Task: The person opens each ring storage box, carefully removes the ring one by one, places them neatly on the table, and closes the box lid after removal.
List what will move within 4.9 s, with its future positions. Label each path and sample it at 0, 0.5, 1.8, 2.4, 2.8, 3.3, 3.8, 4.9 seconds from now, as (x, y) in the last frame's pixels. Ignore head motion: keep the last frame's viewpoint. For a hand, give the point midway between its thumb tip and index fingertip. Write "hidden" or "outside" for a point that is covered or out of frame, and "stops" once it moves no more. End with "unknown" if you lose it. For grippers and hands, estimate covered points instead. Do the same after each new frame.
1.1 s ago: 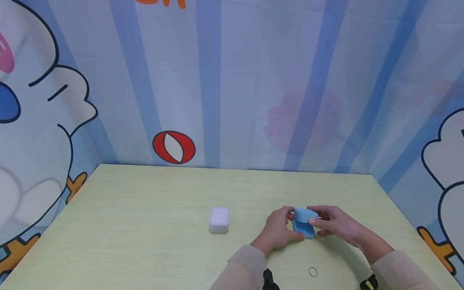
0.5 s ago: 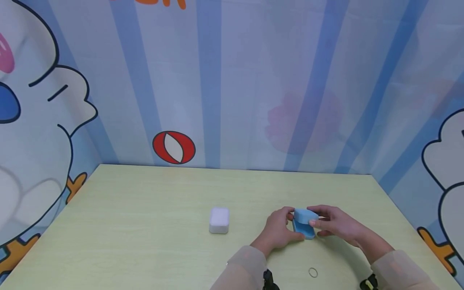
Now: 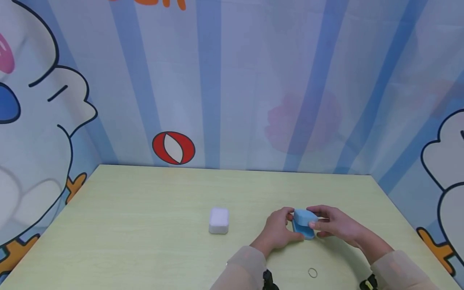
right hand: (301, 210) (301, 210) (300, 214) (300, 215) (300, 216) stops

